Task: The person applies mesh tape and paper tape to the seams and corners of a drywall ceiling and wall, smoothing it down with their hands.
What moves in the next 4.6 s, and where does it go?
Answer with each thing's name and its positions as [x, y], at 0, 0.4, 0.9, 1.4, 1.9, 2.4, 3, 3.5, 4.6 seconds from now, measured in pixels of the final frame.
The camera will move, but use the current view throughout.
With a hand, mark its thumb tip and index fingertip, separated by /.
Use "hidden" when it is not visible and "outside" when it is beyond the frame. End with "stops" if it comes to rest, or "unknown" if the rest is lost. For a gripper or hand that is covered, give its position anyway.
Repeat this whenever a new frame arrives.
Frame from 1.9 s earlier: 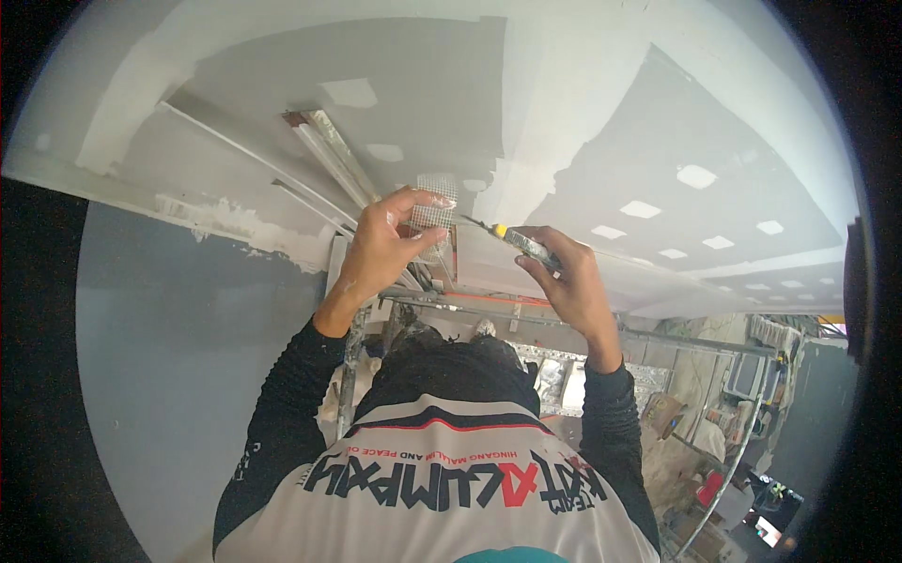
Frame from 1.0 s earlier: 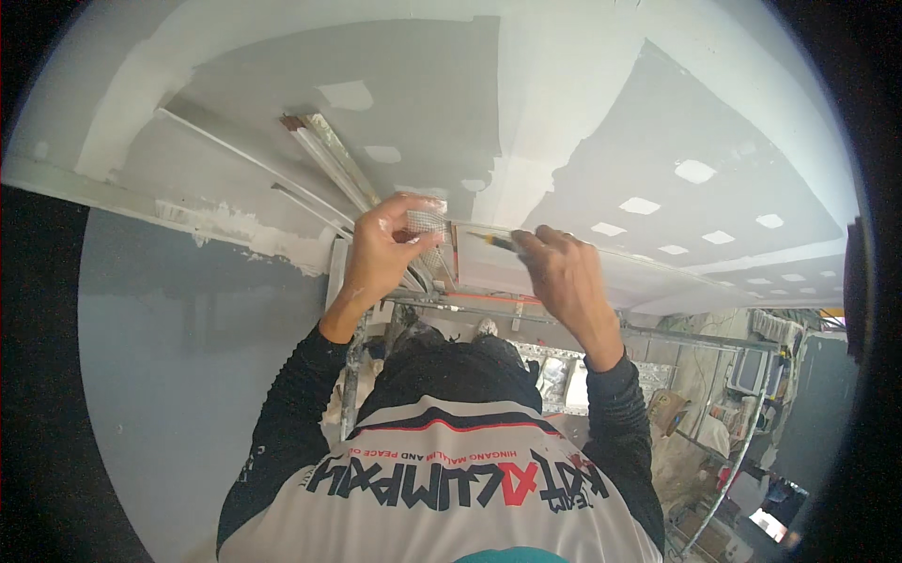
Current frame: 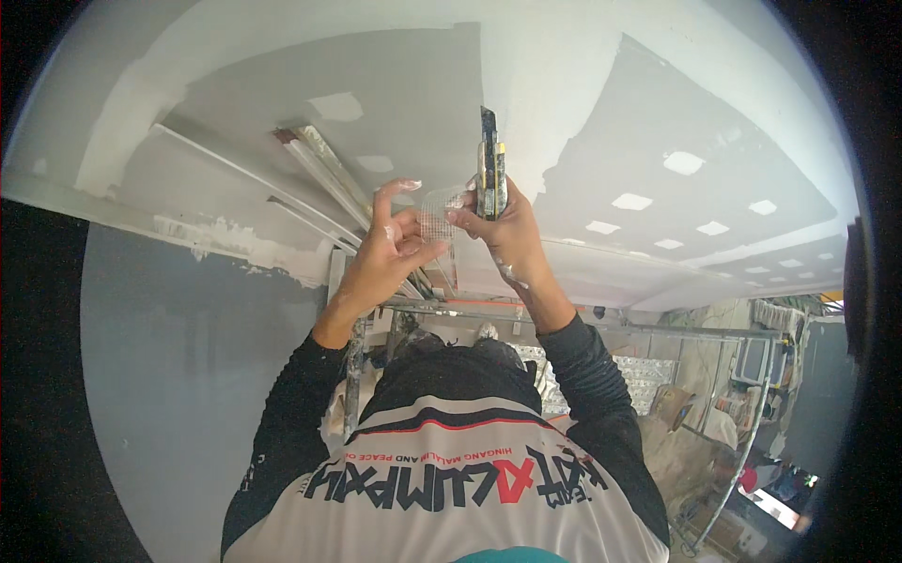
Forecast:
black and yellow utility knife: [490, 165] [498, 193] [500, 247] [493, 245] [494, 184] [496, 161] [507, 165] [522, 227] [526, 217]
strip of white mesh tape: [435, 225] [430, 232] [425, 222] [423, 227] [440, 226] [444, 237] [435, 220] [432, 206] [420, 199]
left hand: [442, 242]/[418, 181] [434, 231]/[435, 204] [434, 238]/[431, 202] [434, 240]/[429, 203] [447, 246]/[427, 183] [439, 230]/[430, 183] [434, 214]/[440, 192] [430, 214]/[433, 184] [434, 222]/[424, 182]
right hand: [451, 209]/[469, 188] [489, 215]/[494, 209] [505, 260]/[494, 229] [508, 255]/[497, 227] [482, 211]/[481, 201] [459, 203]/[476, 180] [493, 189]/[492, 182] [522, 237]/[520, 214] [537, 228]/[537, 207]

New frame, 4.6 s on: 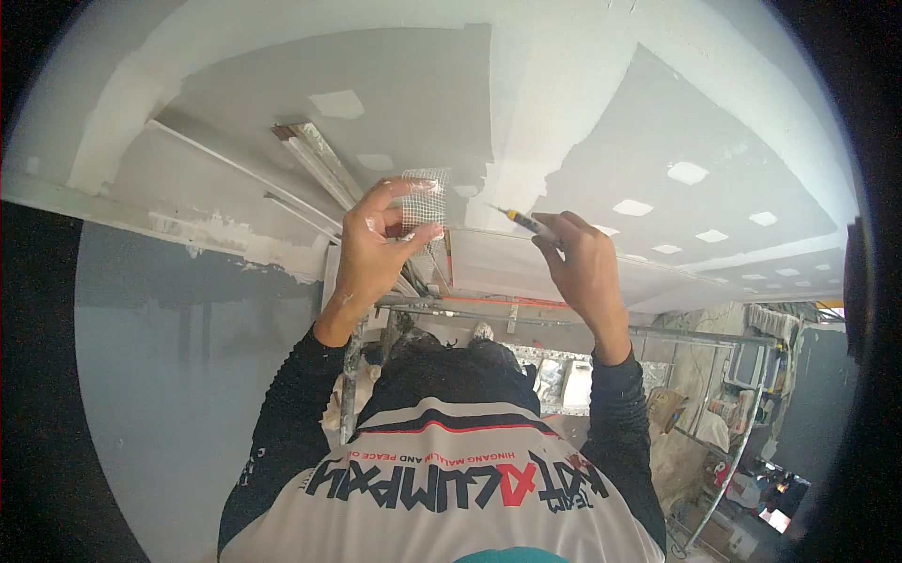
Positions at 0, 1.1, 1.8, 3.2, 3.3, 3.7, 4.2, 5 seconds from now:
black and yellow utility knife: [530, 224] [518, 159] [510, 243] [519, 168] [521, 165] [524, 161] [525, 226] [504, 241]
strip of white mesh tape: [424, 204] [441, 211] [436, 208] [456, 229] [455, 225] [456, 209] [437, 202] [432, 203]
left hand: [438, 227]/[428, 186] [448, 222]/[445, 188] [449, 233]/[448, 202] [461, 262]/[444, 181] [458, 262]/[446, 184] [458, 237]/[457, 189] [443, 223]/[442, 186] [440, 229]/[441, 193]
right hand: [541, 235]/[542, 214] [483, 193]/[495, 180] [520, 255]/[514, 225] [480, 201]/[497, 181] [479, 203]/[500, 179] [477, 200]/[498, 175] [523, 235]/[523, 214] [515, 253]/[506, 222]

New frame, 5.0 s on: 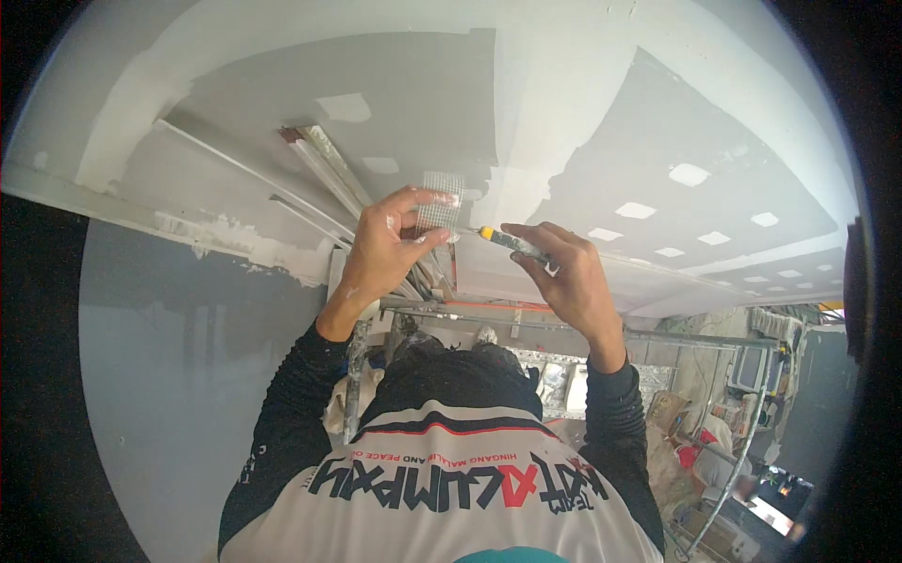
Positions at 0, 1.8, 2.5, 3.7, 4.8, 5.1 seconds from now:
strip of white mesh tape: [440, 205] [480, 214] [458, 215] [404, 225] [168, 185] [178, 195]
left hand: [447, 231]/[448, 197] [457, 222]/[462, 194] [456, 219]/[461, 190] [386, 241]/[382, 207] [183, 275]/[155, 222] [177, 257]/[177, 233]
right hand: [521, 255]/[512, 225] [549, 314]/[550, 302] [508, 386]/[507, 385] [527, 350]/[527, 348] [183, 117]/[177, 107] [192, 129]/[190, 124]

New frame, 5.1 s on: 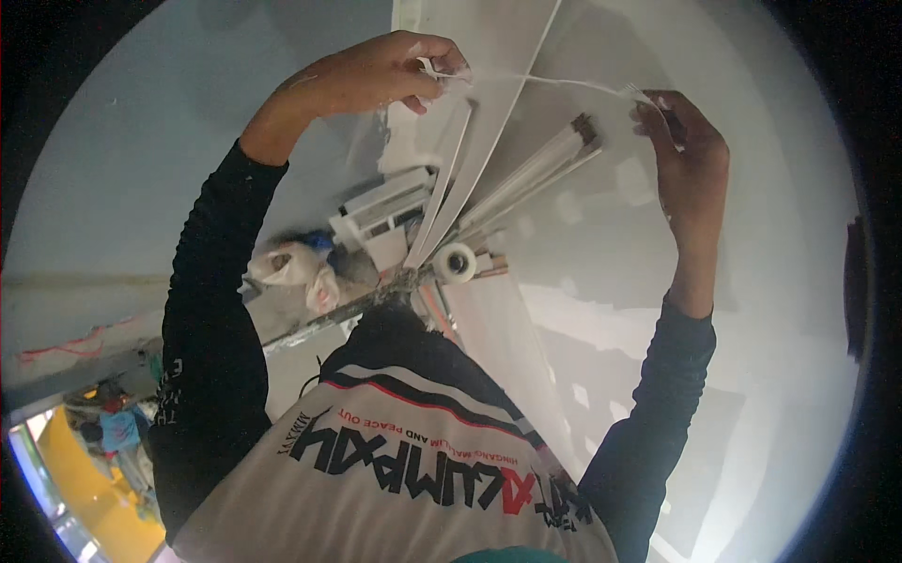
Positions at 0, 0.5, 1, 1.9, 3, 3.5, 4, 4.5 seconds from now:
strip of white mesh tape: [543, 80] [530, 124] outside hidden hidden hidden hidden hidden
left hand: [442, 93]/[461, 71] [385, 141]/[395, 114] outside unknown
right hand: [649, 109]/[645, 96] [621, 156]/[624, 143] [737, 38]/[735, 33] unknown

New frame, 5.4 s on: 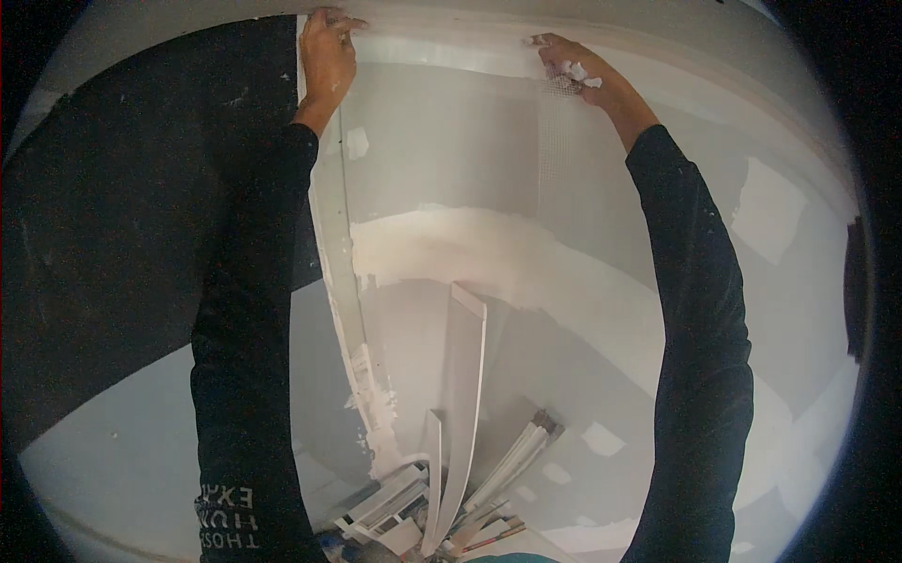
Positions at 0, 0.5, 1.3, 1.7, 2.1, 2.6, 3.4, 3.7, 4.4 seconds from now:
strip of white mesh tape: [486, 48] [477, 47] [436, 88] [437, 122] [424, 49] [422, 31] stops
left hand: [347, 27]/[349, 21] [335, 44]/[358, 21] [389, 66]/[409, 60] [368, 54]/[373, 50] [358, 35]/[352, 14] [339, 23]/[354, 17] [341, 23]/[350, 18] [344, 29]/[361, 22] [339, 26]/[354, 15]
right hand: [537, 57]/[537, 61] [525, 40]/[518, 30] [413, 150]/[416, 120] [435, 102]/[434, 95] [462, 47]/[456, 33] [473, 32]/[462, 22] [476, 35]/[458, 18] [476, 42]/[464, 20] [478, 38]/[466, 18]

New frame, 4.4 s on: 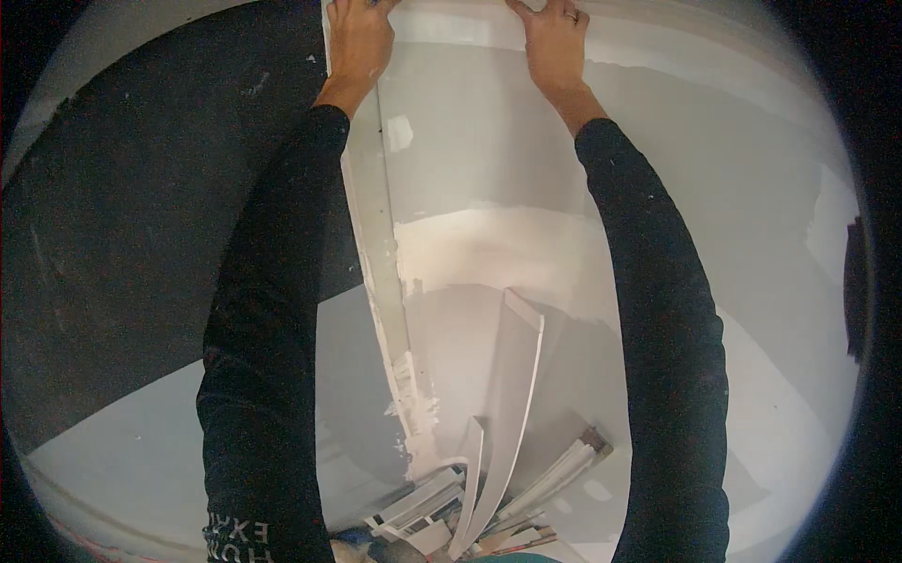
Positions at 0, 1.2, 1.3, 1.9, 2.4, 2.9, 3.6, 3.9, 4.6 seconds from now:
strip of white mesh tape: [465, 11] [461, 12] [462, 13] [450, 10] [536, 67] [537, 67] [522, 61] [541, 68] [537, 70]
left hand: [377, 6]/outside [379, 9]/outside [381, 10]/outside [381, 12]/outside [375, 16]/outside [378, 12]/outside [406, 23]/outside [414, 24]/[419, 1] [416, 28]/outside
right hand: [531, 20]/outside [499, 28]/outside [500, 29]/outside [473, 31]/outside [464, 31]/outside [459, 37]/outside [449, 30]/outside [473, 32]/outside [455, 34]/outside

